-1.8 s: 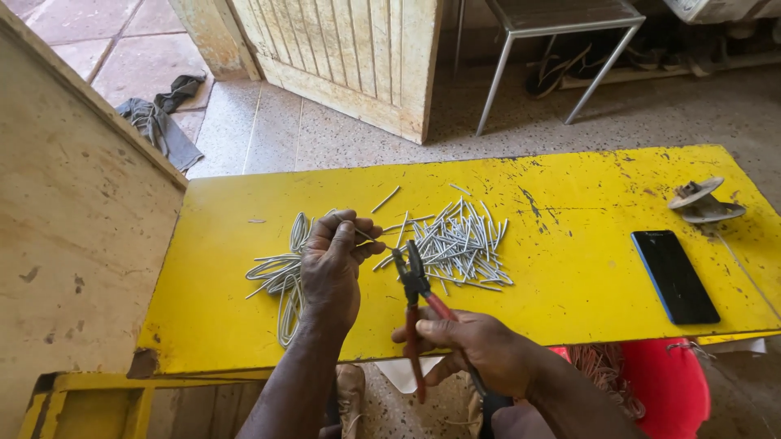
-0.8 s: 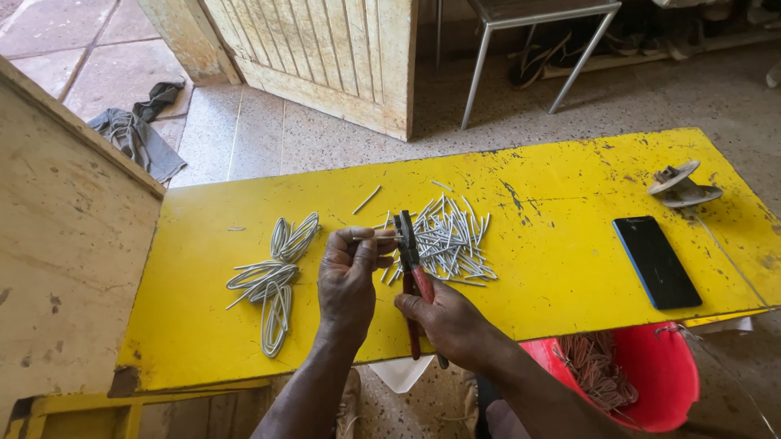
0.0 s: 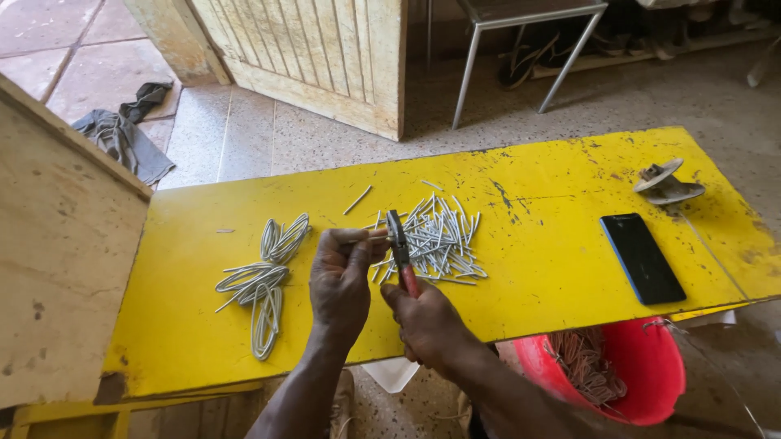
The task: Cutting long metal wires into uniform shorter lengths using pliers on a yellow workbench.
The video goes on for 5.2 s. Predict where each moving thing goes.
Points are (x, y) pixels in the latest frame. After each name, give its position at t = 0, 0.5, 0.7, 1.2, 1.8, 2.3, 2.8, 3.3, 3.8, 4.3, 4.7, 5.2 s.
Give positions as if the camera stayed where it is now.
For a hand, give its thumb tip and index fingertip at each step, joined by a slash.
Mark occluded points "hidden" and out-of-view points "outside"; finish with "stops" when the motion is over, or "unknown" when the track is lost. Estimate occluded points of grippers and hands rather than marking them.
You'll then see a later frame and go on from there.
red-handled pliers: (403, 262) (396, 265) (403, 266) (513, 249) (530, 236) (522, 235) (527, 251) stops
short wire pieces: (376, 238) (354, 232) (362, 240) (366, 234) hidden hidden hidden hidden hidden hidden hidden hidden
coiled wire bundle: (292, 237) (292, 237) (292, 237) (292, 237) (292, 237) (297, 232) (385, 238) (396, 235) (400, 228) (365, 321) (396, 279) (396, 306)
left hand: (366, 239)/(364, 238) (340, 232)/(340, 233) (361, 239)/(359, 219) (352, 266)/(347, 234) (399, 250)/(399, 227) (294, 241)/(292, 241) (378, 247)/(373, 246) (379, 239)/(382, 225) (364, 230)/(371, 226) (365, 255)/(362, 263) (363, 237)/(364, 249) (348, 240)/(353, 254)
right hand: (383, 281)/(398, 298) (385, 290)/(370, 300) (398, 301)/(359, 283) (495, 270)/(493, 268) (520, 260)/(529, 262) (511, 245)/(541, 228) (402, 227)/(396, 242) (389, 231)/(390, 222) (434, 214)/(421, 221) (348, 308)/(348, 296) (393, 246)/(383, 251) (388, 292)/(396, 299)

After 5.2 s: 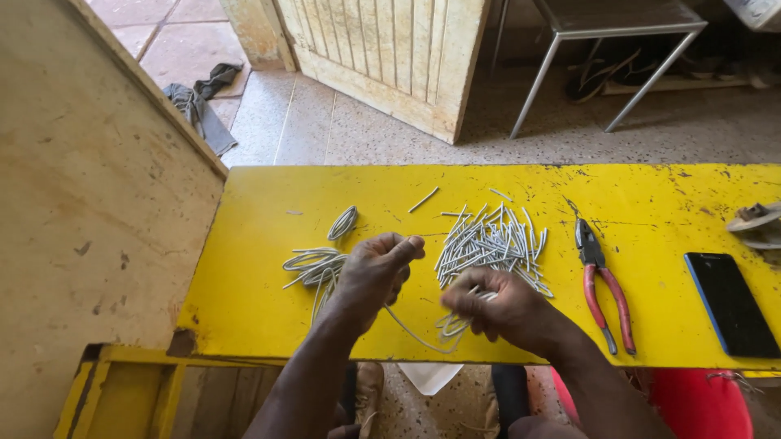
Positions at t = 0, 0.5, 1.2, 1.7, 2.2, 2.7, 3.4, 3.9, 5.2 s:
coiled wire bundle: (464, 315) (435, 310) (480, 270) (450, 321) (458, 334) (451, 368) (473, 364) (467, 357) (478, 354)
left hand: (415, 240)/(417, 255) (427, 234)/(433, 264) (370, 208)/(392, 221) (392, 233)/(399, 258) (388, 225)/(378, 273) (330, 201)/(362, 254) (350, 209)/(404, 250) (323, 209)/(351, 184) (333, 207)/(364, 238)
right hand: (448, 298)/(453, 306) (416, 328)/(435, 324) (489, 233)/(489, 240) (428, 339)/(423, 323) (436, 349)/(453, 355) (434, 395)/(460, 382) (456, 397)/(483, 382) (449, 378)/(475, 380) (458, 384)/(496, 368)

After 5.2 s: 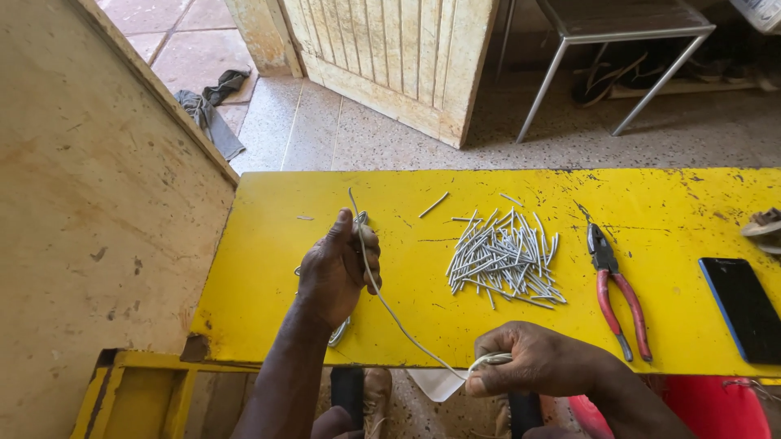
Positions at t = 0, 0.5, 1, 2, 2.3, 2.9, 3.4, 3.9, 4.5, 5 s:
coiled wire bundle: (491, 360) (472, 350) (452, 347) (462, 334) (464, 332) (468, 311) (453, 343) (433, 337) (477, 319) (470, 310)
left hand: (344, 212)/(375, 243) (368, 213)/(364, 250) (329, 205)/(362, 243) (326, 209)/(369, 235) (331, 207)/(372, 222) (395, 225)/(426, 260) (360, 210)/(372, 255) (327, 210)/(354, 247) (375, 220)/(418, 256) (381, 212)/(426, 252)
right hand: (469, 390)/(507, 373) (448, 368)/(466, 374) (423, 359)/(456, 370) (441, 341)/(464, 355) (438, 345)/(473, 350) (443, 324)/(461, 326) (428, 356)/(463, 362) (409, 347)/(436, 360) (457, 323)/(481, 350) (462, 312)/(463, 342)

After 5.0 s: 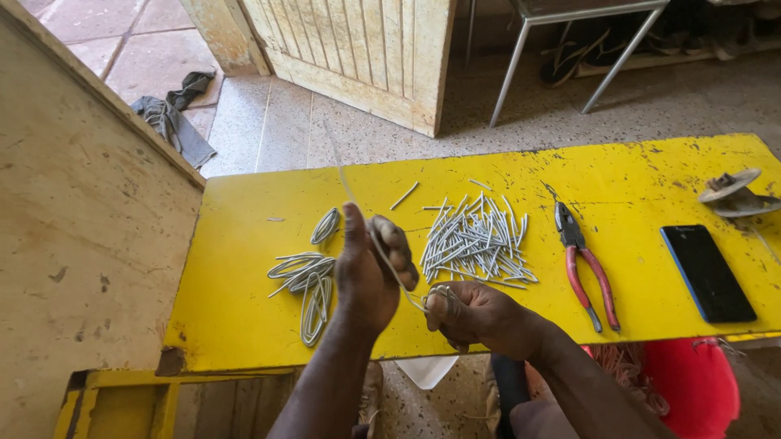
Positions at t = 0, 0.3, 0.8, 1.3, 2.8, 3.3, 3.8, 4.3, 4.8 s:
coiled wire bundle: (441, 296) (432, 309) (474, 277) (466, 272) (457, 293) (496, 252) (516, 246) (485, 252) (470, 260)
left hand: (345, 207)/(393, 243) (403, 212)/(410, 265) (353, 207)/(386, 261) (387, 217)/(399, 247) (330, 205)/(340, 251) (320, 208)/(364, 240) (348, 213)/(387, 231) (367, 219)/(385, 248) (337, 210)/(354, 240)
right hand: (433, 299)/(437, 329) (421, 318)/(441, 335) (459, 255)/(457, 260) (446, 250)/(457, 269) (416, 337)/(426, 289) (481, 245)/(471, 253) (503, 228)/(494, 223) (469, 239)/(467, 239) (462, 250)/(450, 250)

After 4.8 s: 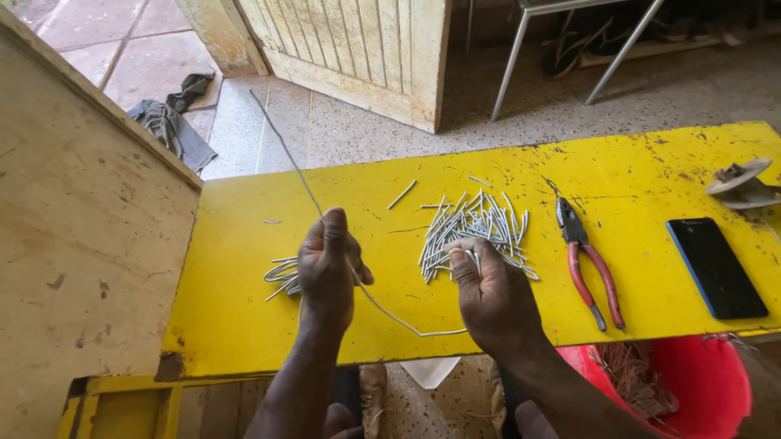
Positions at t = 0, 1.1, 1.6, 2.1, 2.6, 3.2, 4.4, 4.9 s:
coiled wire bundle: (471, 259) (496, 252) (500, 258) (496, 255) (532, 234) (537, 236) (560, 237) (528, 249)
left hand: (334, 210)/(352, 240) (370, 217)/(401, 253) (375, 230)/(410, 259) (386, 226)/(394, 214) (439, 264)/(426, 234) (470, 295)/(462, 281) (457, 276)/(462, 255) (358, 219)/(410, 231)
right hand: (462, 249)/(450, 248) (489, 240)/(479, 234) (485, 251)/(484, 238) (486, 243)/(479, 236) (518, 223)/(511, 219) (516, 229)/(516, 235) (553, 203)/(554, 235) (535, 204)/(518, 237)

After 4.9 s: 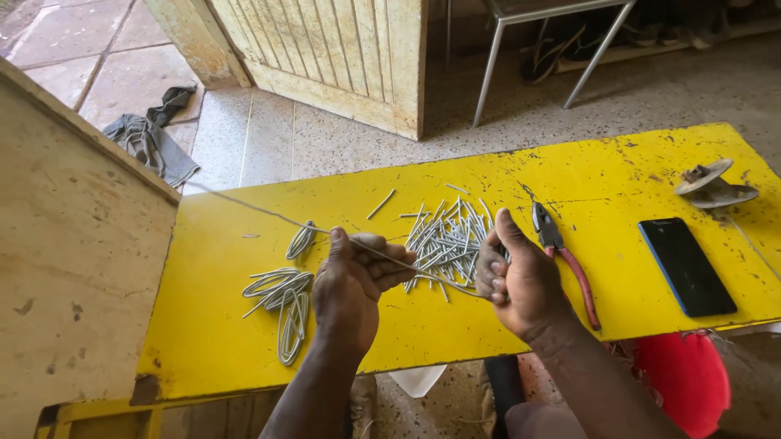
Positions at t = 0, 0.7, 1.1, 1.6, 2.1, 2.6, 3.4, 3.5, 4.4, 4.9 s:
red-handled pliers: (558, 254) (558, 254) (558, 254) (556, 251) (575, 245) (550, 228) (552, 256) (552, 256) (560, 243) (573, 229)
coiled wire bundle: (500, 256) (475, 281) (401, 394) (326, 398) (237, 402) (146, 327) (188, 293) (183, 303) (151, 338) (144, 332)
left hand: (333, 232)/(384, 242) (358, 240)/(327, 220) (340, 231)/(351, 211) (396, 307)/(413, 270) (402, 289)/(374, 325) (379, 290)/(380, 275) (396, 313)/(400, 289) (422, 315)/(425, 295) (410, 284)/(422, 279) (414, 269)/(412, 271)
right hand: (506, 211)/(491, 245) (473, 242)/(478, 278) (458, 285)/(439, 307) (528, 278)/(566, 257) (562, 249)/(571, 254) (522, 235)/(527, 231) (440, 304)/(441, 305) (433, 306)/(434, 302) (550, 249)/(559, 267) (542, 270)/(536, 256)

